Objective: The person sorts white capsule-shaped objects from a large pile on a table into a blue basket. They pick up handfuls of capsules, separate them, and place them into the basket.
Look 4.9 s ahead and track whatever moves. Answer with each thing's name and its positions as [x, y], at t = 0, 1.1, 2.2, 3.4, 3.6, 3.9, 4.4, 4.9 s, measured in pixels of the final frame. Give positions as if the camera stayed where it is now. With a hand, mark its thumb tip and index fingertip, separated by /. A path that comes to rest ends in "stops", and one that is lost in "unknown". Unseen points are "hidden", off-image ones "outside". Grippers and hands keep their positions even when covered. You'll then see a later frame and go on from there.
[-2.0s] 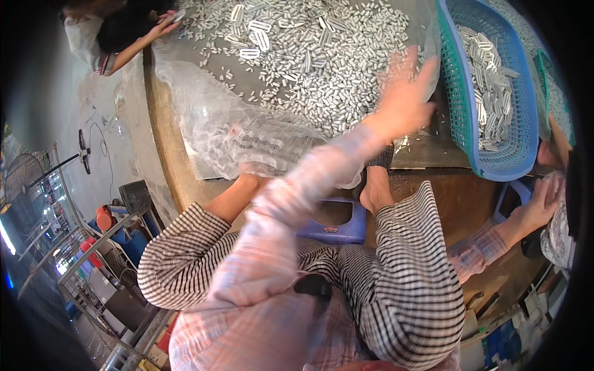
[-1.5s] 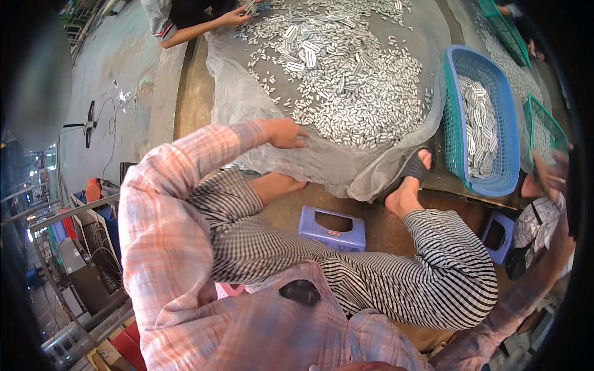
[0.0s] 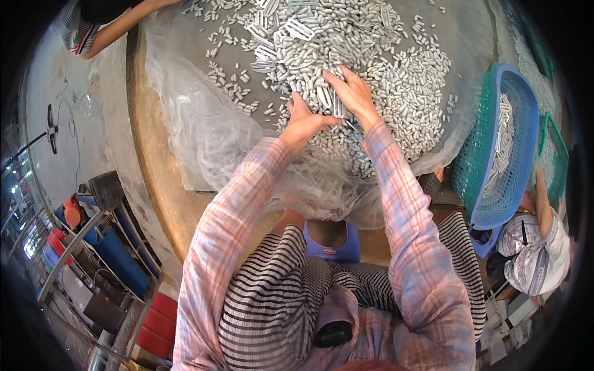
pile of white capsules: [348, 79] [338, 105] stops
bunch of white slotted buckles: hidden [339, 128] [339, 128] [339, 128] [339, 128] [340, 118] [314, 111] [306, 98]
stack of white slotted buckles: hidden hidden hidden [387, 90] [382, 107] [392, 94] [375, 94] [370, 105]
left hand: [341, 121]/[294, 91] [290, 128]/[278, 108] [276, 95]/[277, 73] [301, 81]/[311, 84] [318, 104]/[315, 82] [333, 122]/[335, 109] [311, 110]/[313, 103] [298, 100]/[297, 97]
right hand: [325, 73]/[340, 66] [371, 86]/[383, 74] [404, 77]/[394, 71] [364, 85]/[367, 85] [363, 104]/[369, 106] [379, 91]/[381, 85] [372, 96]/[371, 92] [371, 99]/[362, 93]

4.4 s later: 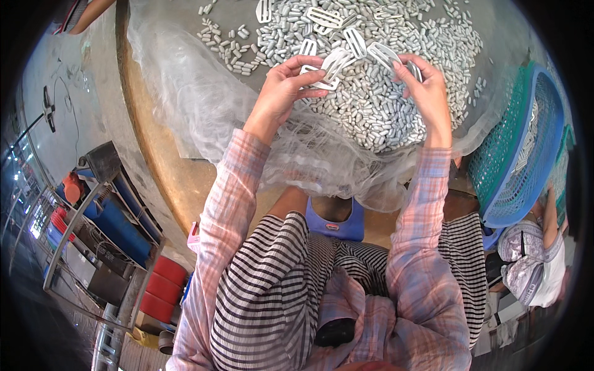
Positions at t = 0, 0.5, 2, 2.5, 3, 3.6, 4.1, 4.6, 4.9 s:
bunch of white slotted buckles: [323, 74] [313, 59] hidden [493, 174] [431, 169] [423, 157] [427, 158] [432, 158] [472, 184]
stack of white slotted buckles: [397, 62] [390, 73] hidden [478, 172] [445, 169] [432, 175] [427, 166] [429, 169] [461, 204]
left hand: [319, 73]/[322, 64] [304, 61]/[303, 57] [564, 188]/[566, 170] [485, 152]/[485, 155] [437, 183]/[441, 158] [423, 153]/[424, 142] [427, 152]/[426, 144] [433, 149]/[431, 141] [472, 178]/[474, 167]

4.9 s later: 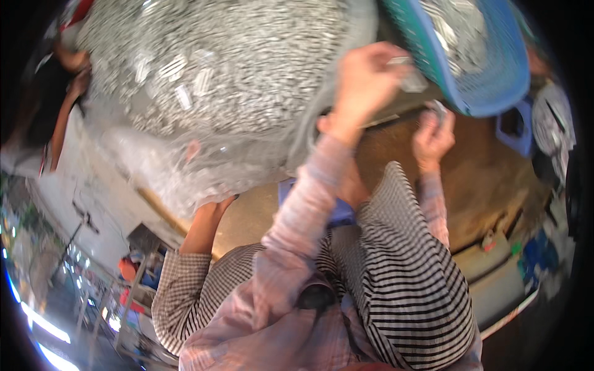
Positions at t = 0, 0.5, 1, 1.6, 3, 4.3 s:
stack of white slotted buckles: [436, 111] [428, 104] [415, 102] [391, 96] [371, 96] [383, 103]
few white slotted buckles: hidden [163, 70] [169, 66] [305, 58] [362, 88] [365, 85]
left hand: [407, 70]/[402, 57] [183, 71]/[178, 63] [162, 71]/[160, 62] [313, 66]/[309, 55] [362, 82]/[353, 75] [362, 77]/[356, 72]
right hand: [432, 111]/[430, 103] [422, 102]/[418, 95] [409, 102]/[407, 95] [390, 100]/[388, 95] [371, 102]/[377, 103] [383, 107]/[388, 105]

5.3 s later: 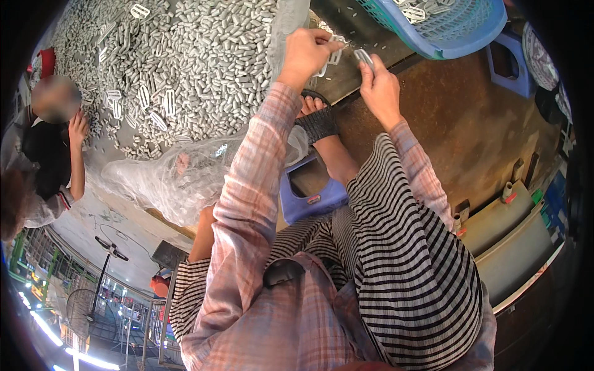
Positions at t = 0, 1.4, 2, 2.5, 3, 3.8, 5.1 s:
pile of white capsules: [190, 70] [190, 70] [190, 70] [190, 70] [169, 82] [135, 131] [135, 131]
few white slotted buckles: [332, 53] outside hidden hidden hidden hidden hidden
left hand: [340, 47]/[327, 40] outside [171, 121]/[164, 112] [179, 151]/[177, 145] [180, 126]/[140, 117] [166, 117]/[153, 106] [162, 108]/[166, 107]
right hand: [363, 63]/[365, 64] [514, 59]/[522, 48] [458, 8]/[461, 4] outside [189, 83]/[167, 45] [214, 89]/[170, 72] [177, 76]/[171, 67]

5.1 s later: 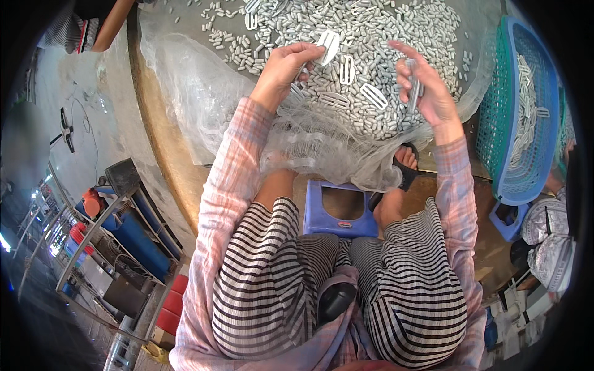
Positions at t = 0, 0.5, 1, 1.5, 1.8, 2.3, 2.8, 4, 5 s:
bunch of white slotted buckles: [325, 48] [298, 57] [309, 46] [300, 104] [326, 105] [293, 89] [283, 84] [505, 133] [427, 135]
stack of white slotted buckles: [413, 88] [395, 76] [354, 68] [403, 98] [374, 95] [386, 103] [391, 97] [544, 209] [444, 150]
left hand: [325, 51]/[321, 54] [296, 43]/[299, 33] [308, 44]/[305, 42] [316, 113]/[317, 98] [330, 111]/[324, 100] [288, 96]/[286, 76] [291, 96]/[286, 71] [511, 142]/[506, 134] [432, 129]/[433, 123]
right hand: [407, 68]/[390, 46] [389, 52]/[379, 43] [350, 72]/[356, 61] [389, 62]/[388, 68] [372, 103]/[382, 89] [371, 103]/[364, 95] [372, 94]/[367, 91] [546, 221]/[548, 213] [444, 152]/[446, 151]

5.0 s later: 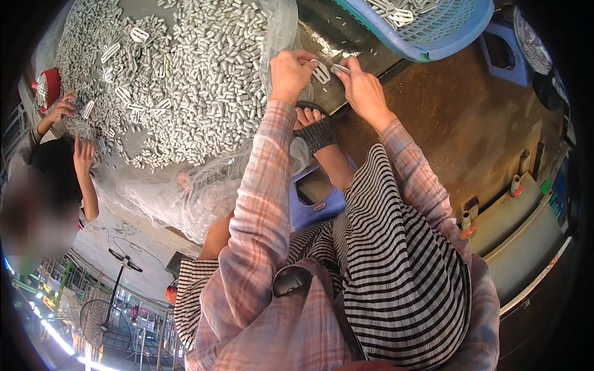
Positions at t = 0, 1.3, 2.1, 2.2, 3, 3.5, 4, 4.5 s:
bunch of white slotted buckles: [319, 71] outside hidden hidden hidden hidden hidden hidden
stack of white slotted buckles: [341, 70] [455, 57] [370, 41] [433, 7] hidden hidden hidden hidden
white slotted buckle: hidden [144, 124] [155, 115] [160, 106] [331, 78] [337, 100] [340, 105] [325, 91]
left hand: [314, 64]/[312, 57] outside [169, 101]/[157, 104] [171, 96]/[165, 92] [329, 84]/[328, 70] [337, 103]/[335, 86] [333, 108]/[326, 86] [313, 82]/[323, 69]
right hand: [341, 71]/[346, 67] [442, 62]/[438, 56] [369, 41]/[365, 31] [418, 5]/outside [335, 80]/[332, 93] [341, 103]/[342, 114] [337, 108]/[337, 120] [346, 104]/[351, 99]

